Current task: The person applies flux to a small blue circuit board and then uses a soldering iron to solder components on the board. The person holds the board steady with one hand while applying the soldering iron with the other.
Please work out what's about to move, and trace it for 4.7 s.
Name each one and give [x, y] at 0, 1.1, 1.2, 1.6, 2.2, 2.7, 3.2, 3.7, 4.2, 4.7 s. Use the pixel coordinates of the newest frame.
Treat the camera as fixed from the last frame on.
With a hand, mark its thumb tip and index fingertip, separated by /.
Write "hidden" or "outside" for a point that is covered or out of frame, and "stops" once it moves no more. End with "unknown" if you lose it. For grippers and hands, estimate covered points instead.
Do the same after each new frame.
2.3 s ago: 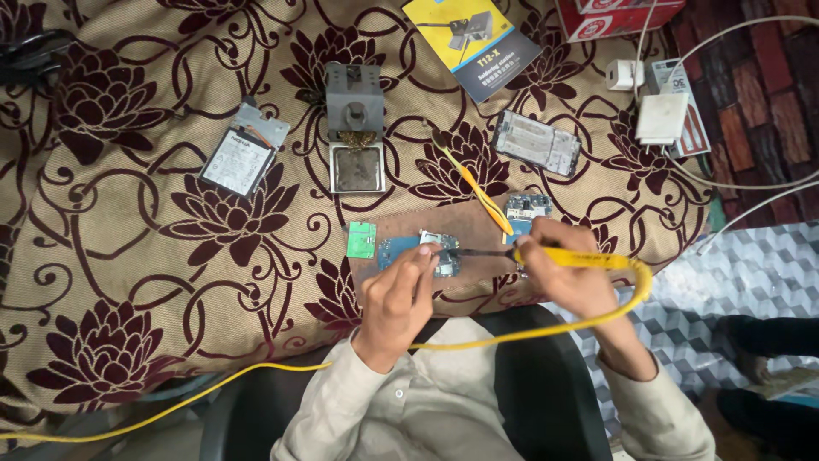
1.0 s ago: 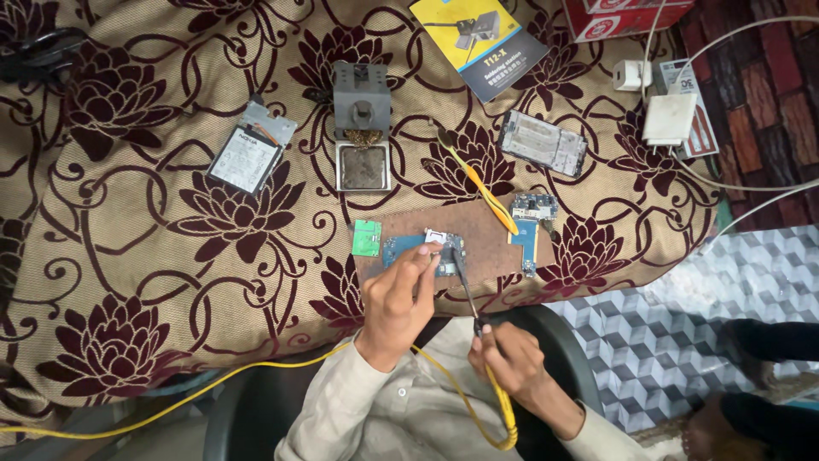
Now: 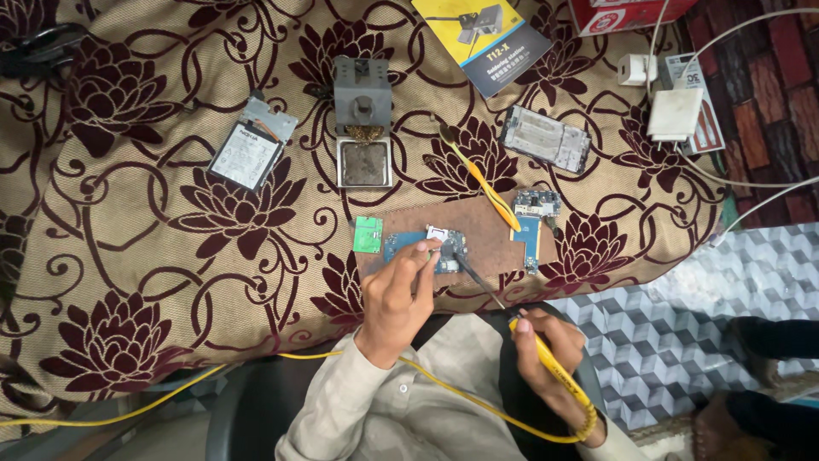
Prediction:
yellow soldering iron: [531, 339] [543, 317] [543, 318] [547, 309] [541, 289] [542, 264] [546, 263] [568, 271] [560, 276] [560, 277]
right hand: [521, 320]/[527, 330] [525, 298]/[533, 308] [526, 298]/[534, 311] [524, 295]/[533, 303] [517, 274]/[535, 289] [518, 252]/[536, 266] [521, 252]/[541, 265] [550, 256]/[560, 273] [540, 261]/[548, 279] [540, 261]/[549, 279]

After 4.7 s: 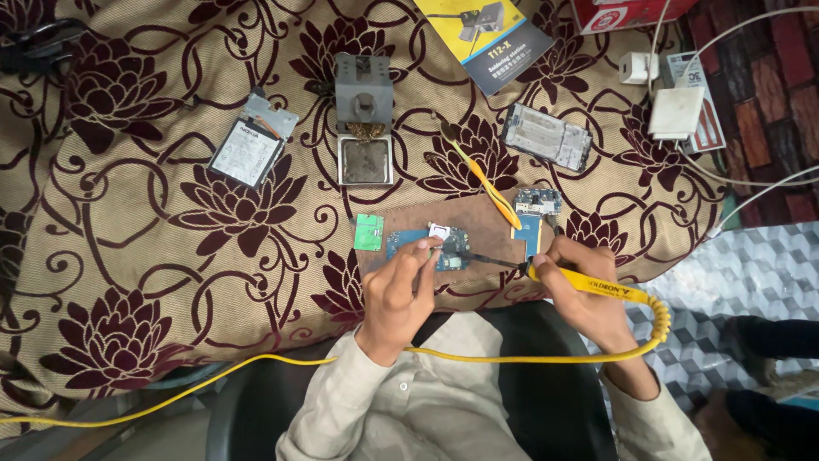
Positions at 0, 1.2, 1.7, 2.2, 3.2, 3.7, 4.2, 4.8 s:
yellow soldering iron: [561, 275] [542, 270] [550, 266] [547, 281] [550, 272] [553, 266] [548, 267] [541, 290]
right hand: [541, 259]/[549, 277] [519, 259]/[540, 271] [527, 255]/[545, 269] [524, 265]/[544, 279] [526, 266]/[545, 276] [526, 253]/[548, 267] [524, 253]/[543, 268] [519, 280]/[541, 287]

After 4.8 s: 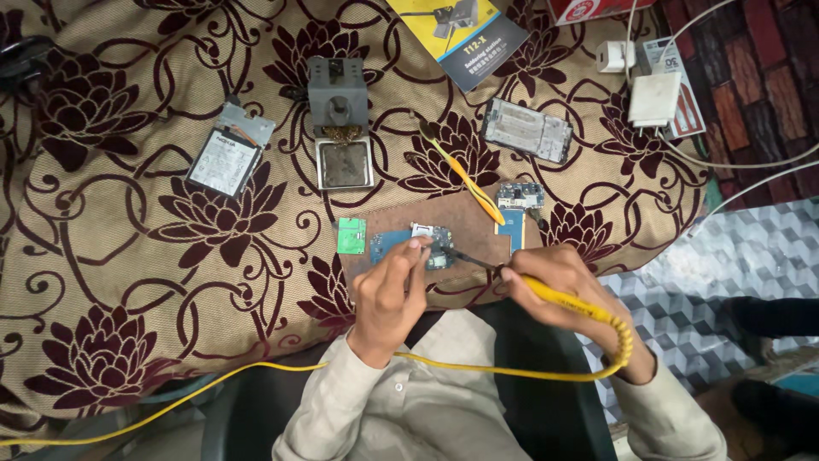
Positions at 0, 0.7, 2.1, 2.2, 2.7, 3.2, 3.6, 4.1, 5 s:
yellow soldering iron: [530, 284] [538, 269] [542, 274] [535, 287] [521, 294] [523, 293] [526, 294] [529, 299] [536, 302]
right hand: [507, 276]/[529, 282] [512, 263]/[531, 269] [521, 261]/[541, 276] [513, 276]/[535, 285] [503, 284]/[516, 291] [507, 278]/[516, 290] [510, 278]/[515, 286] [514, 284]/[519, 291] [520, 298]/[534, 287]

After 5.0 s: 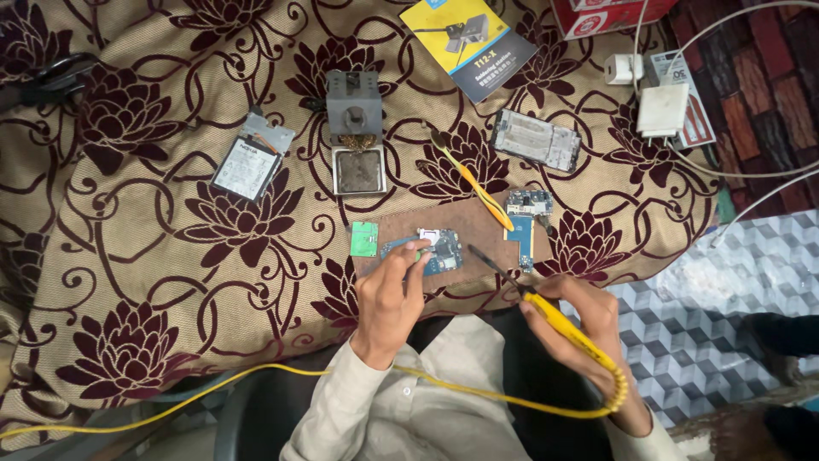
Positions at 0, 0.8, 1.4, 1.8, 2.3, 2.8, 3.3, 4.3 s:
yellow soldering iron: [545, 309] [545, 308] [546, 309] [550, 287] [542, 283] [542, 286] [543, 276] [537, 303]
left hand: [423, 255]/[412, 247] [424, 258]/[412, 246] [426, 258]/[413, 249] [428, 256]/[418, 249] [434, 256]/[427, 242] [436, 259]/[434, 233] stops
right hand: [529, 304]/[544, 294] [524, 295]/[538, 303] [528, 291]/[544, 303] [527, 271]/[556, 289] [519, 271]/[547, 284] [518, 274]/[551, 288] [519, 266]/[548, 278] [520, 293]/[533, 297]

